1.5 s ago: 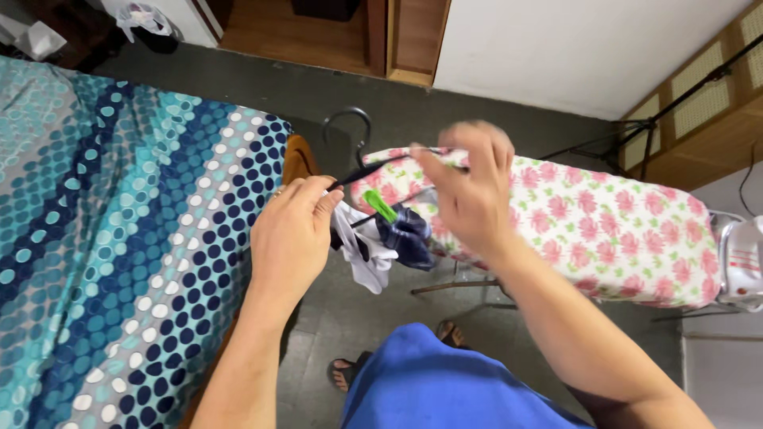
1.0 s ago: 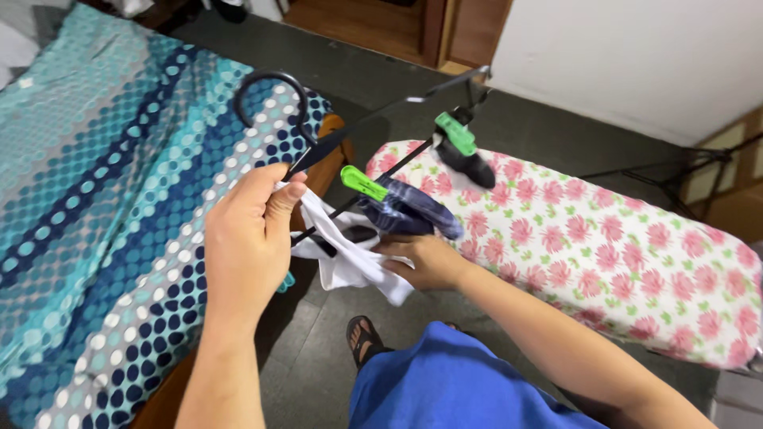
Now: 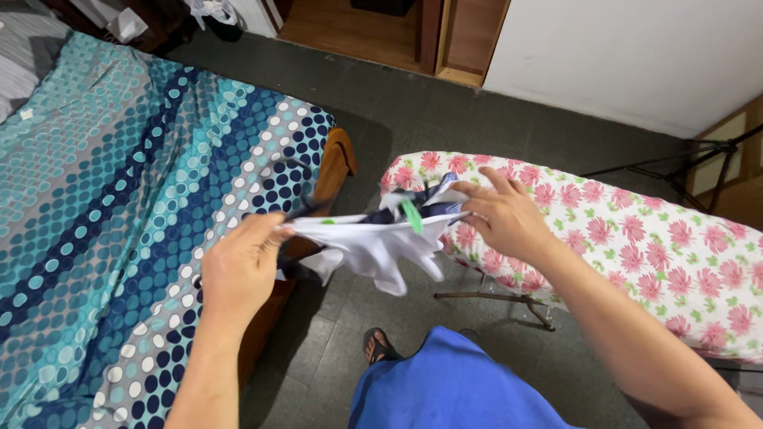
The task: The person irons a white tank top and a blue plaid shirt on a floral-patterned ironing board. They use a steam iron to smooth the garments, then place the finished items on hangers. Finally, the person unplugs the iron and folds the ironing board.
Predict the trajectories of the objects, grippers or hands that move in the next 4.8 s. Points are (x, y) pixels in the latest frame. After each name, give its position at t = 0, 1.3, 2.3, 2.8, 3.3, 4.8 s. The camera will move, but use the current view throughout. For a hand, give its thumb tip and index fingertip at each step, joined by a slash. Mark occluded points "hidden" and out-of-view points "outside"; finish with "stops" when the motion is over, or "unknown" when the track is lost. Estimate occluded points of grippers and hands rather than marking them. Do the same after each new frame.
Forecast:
black clothes hanger with pegged socks: (316, 220) (234, 280) (266, 226) (299, 239) (314, 225) (540, 76)
white tank top: (376, 248) (326, 287) (353, 252) (359, 264) (366, 229) (640, 146)
blue plaid handkerchief: (427, 200) (326, 214) (364, 190) (327, 174) (330, 193) (498, 255)
lime green clothespin: (329, 222) (249, 274) (294, 255) (328, 265) (353, 240) (511, 283)
left hand: (288, 228)/(281, 217) (223, 280)/(237, 269) (258, 249)/(250, 240) (296, 255)/(293, 247) (318, 243)/(316, 243) (504, 93)/(518, 94)
right hand: (467, 222)/(464, 211) (388, 251)/(377, 243) (406, 173)/(402, 167) (400, 125)/(385, 140) (390, 218)/(385, 221) (513, 297)/(503, 279)

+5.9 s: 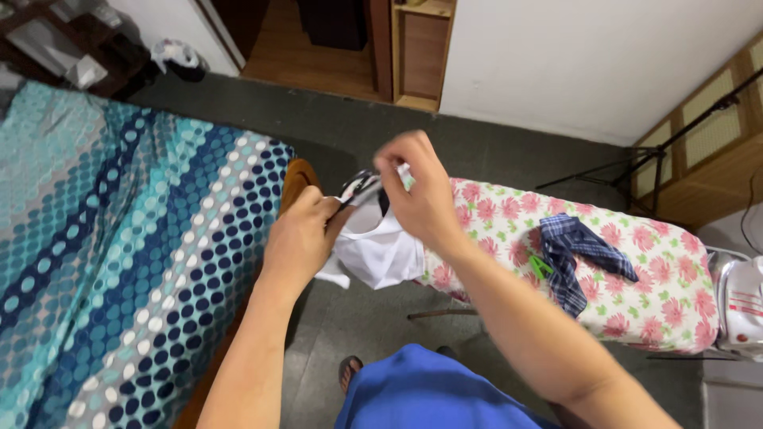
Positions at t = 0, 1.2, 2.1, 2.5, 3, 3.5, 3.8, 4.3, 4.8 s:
black clothes hanger with pegged socks: (355, 193) (221, 181) (186, 264) (217, 239) stops
white tank top: (379, 248) (294, 255) (254, 279) (246, 264) stops
blue plaid handkerchief: (575, 253) (575, 253) (575, 253) (575, 253) (575, 253) (574, 257) (595, 245) (618, 229) (640, 172)
lime green clothespin: (539, 266) (539, 266) (539, 266) (539, 266) (539, 266) (429, 241) (447, 216) stops
left hand: (351, 207)/(339, 204) (166, 209)/(146, 223) (161, 269)/(162, 272) (304, 231)/(299, 223) (517, 267)/(519, 255) (429, 247)/(418, 228) (555, 276)/(561, 265) (567, 193)/(560, 192) (552, 201)/(568, 197)
right hand: (383, 166)/(387, 160) (350, 171)/(335, 163) (378, 240)/(378, 243) (488, 262)/(490, 263) (623, 290)/(629, 278) (566, 291)/(579, 285) (555, 282)/(560, 277) (682, 216)/(689, 210) (713, 234)/(697, 212)

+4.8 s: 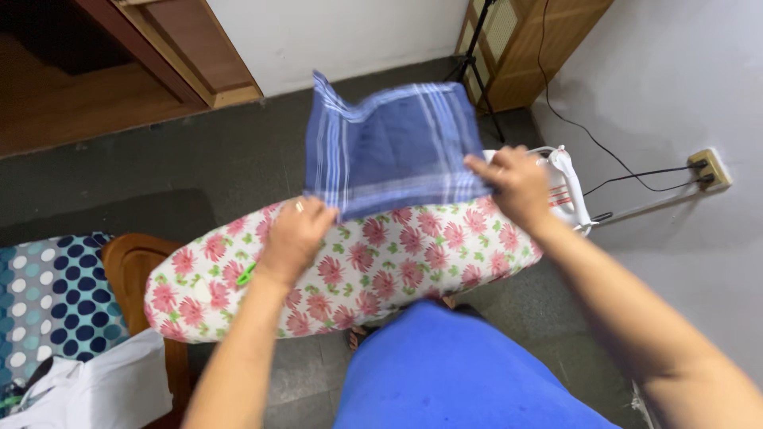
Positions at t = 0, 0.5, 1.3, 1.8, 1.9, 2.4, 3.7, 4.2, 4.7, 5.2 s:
blue plaid handkerchief: (393, 149) (381, 228) (390, 223) (390, 223) (390, 223) (390, 223) (390, 223) (390, 223) (393, 229) (399, 236)
white electric iron: (565, 191) (565, 191) (533, 205) (356, 236) (350, 241) (333, 255) (433, 219) (539, 207) (558, 191) (559, 195)
left hand: (320, 223)/(332, 211) (341, 285)/(337, 283) (340, 289)/(328, 289) (340, 290)/(327, 292) (339, 290)/(326, 292) (317, 292)/(311, 293) (357, 266)/(331, 248) (352, 277)/(346, 266) (350, 278)/(334, 264) (360, 307)/(350, 288)
right hand: (492, 178)/(467, 165) (468, 247)/(456, 222) (559, 210)/(569, 206) (389, 230)/(399, 222) (389, 247)/(394, 230) (359, 261)/(367, 250) (444, 222)/(451, 217) (542, 203)/(549, 202) (556, 187)/(581, 183) (475, 285)/(493, 282)

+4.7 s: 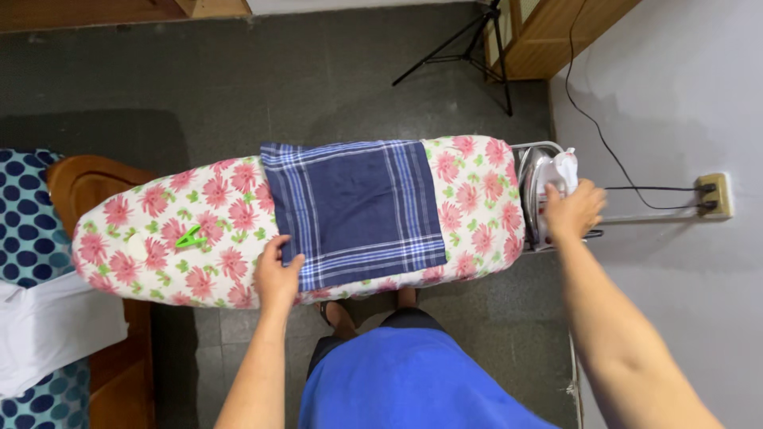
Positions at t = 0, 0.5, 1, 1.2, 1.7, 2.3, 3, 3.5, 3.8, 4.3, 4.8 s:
white electric iron: (548, 194) (549, 198) (552, 208) (514, 217) (365, 234) (334, 202) (350, 210) (383, 212) (408, 190) (429, 182) (339, 197)
left hand: (303, 258)/(286, 240) (308, 292)/(300, 271) (317, 288)/(309, 262) (333, 287)/(298, 244) (340, 289)/(294, 243) (342, 286)/(296, 242) (339, 284)/(294, 242) (339, 282)/(293, 241) (339, 284)/(294, 243) (335, 281)/(292, 242) (307, 279)/(277, 250)
right hand: (548, 188)/(577, 187) (439, 280)/(459, 279) (550, 199)/(564, 202) (520, 216)/(535, 209) (374, 240)/(390, 224) (340, 199)/(356, 190) (356, 204)/(377, 194) (390, 206)/(411, 203) (414, 184)/(431, 187) (435, 172)/(450, 172) (340, 190)/(355, 194)

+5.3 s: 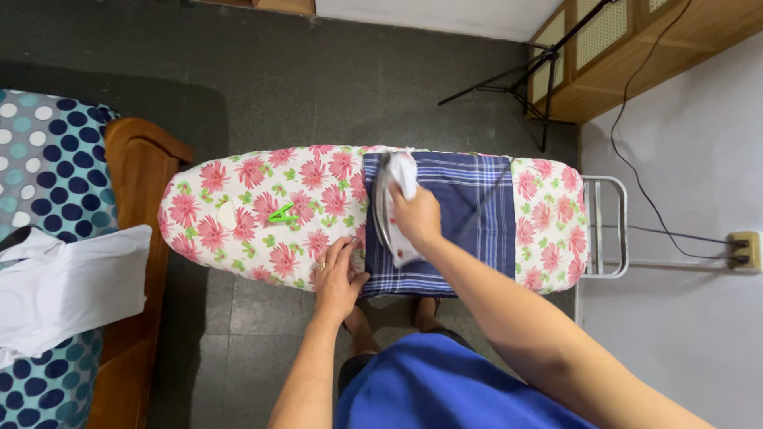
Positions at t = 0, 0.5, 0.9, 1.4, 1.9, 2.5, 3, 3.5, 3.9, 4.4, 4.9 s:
blue plaid handkerchief: (439, 224) (439, 224) (439, 224) (439, 224) (439, 224) (439, 224) (439, 224) (439, 224) (422, 226) (424, 229) (466, 169)
white electric iron: (397, 206) (426, 231) (486, 193) (511, 191) (513, 205) (513, 202) (510, 240) (550, 251) (627, 227) stops
left hand: (366, 279)/(355, 243) (398, 239)/(394, 216) (417, 231)/(408, 203) (418, 230)/(408, 201) (502, 177)/(507, 156) (469, 181)/(467, 159) (397, 248)/(394, 220) (383, 251)/(377, 227) (359, 240)/(339, 233) (357, 231)/(344, 232) (378, 170)/(377, 175)
right hand: (391, 184)/(396, 199) (424, 226)/(434, 227) (481, 175)/(491, 192) (502, 175)/(512, 192) (502, 204)/(507, 206) (504, 197)/(508, 203) (504, 231)/(504, 238) (552, 245)/(559, 243) (617, 212)/(624, 220) (514, 231)/(518, 237) (570, 170)/(566, 175)

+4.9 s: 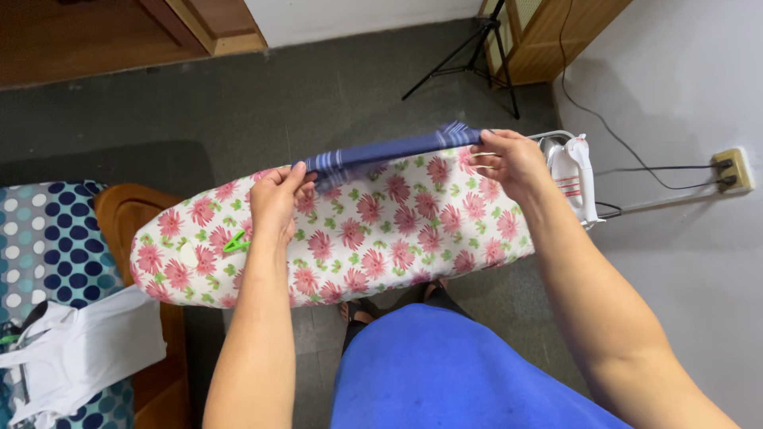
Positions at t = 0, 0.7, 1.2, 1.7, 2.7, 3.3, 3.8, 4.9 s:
blue plaid handkerchief: (391, 153) (397, 230) (398, 224) (400, 219) (406, 206) (398, 209) (393, 215) (393, 215)
left hand: (301, 169)/(303, 174) (328, 260)/(320, 262) (326, 215)/(317, 213) (329, 199)/(321, 198) (317, 214)/(313, 208) (338, 215)/(319, 190) (338, 224)/(313, 198) (377, 231)/(370, 219)
right hand: (487, 136)/(485, 141) (480, 242)/(483, 244) (464, 187)/(471, 188) (473, 190)/(480, 194) (491, 181)/(496, 175) (414, 216)/(419, 194) (427, 216)/(438, 185) (401, 245)/(396, 216)

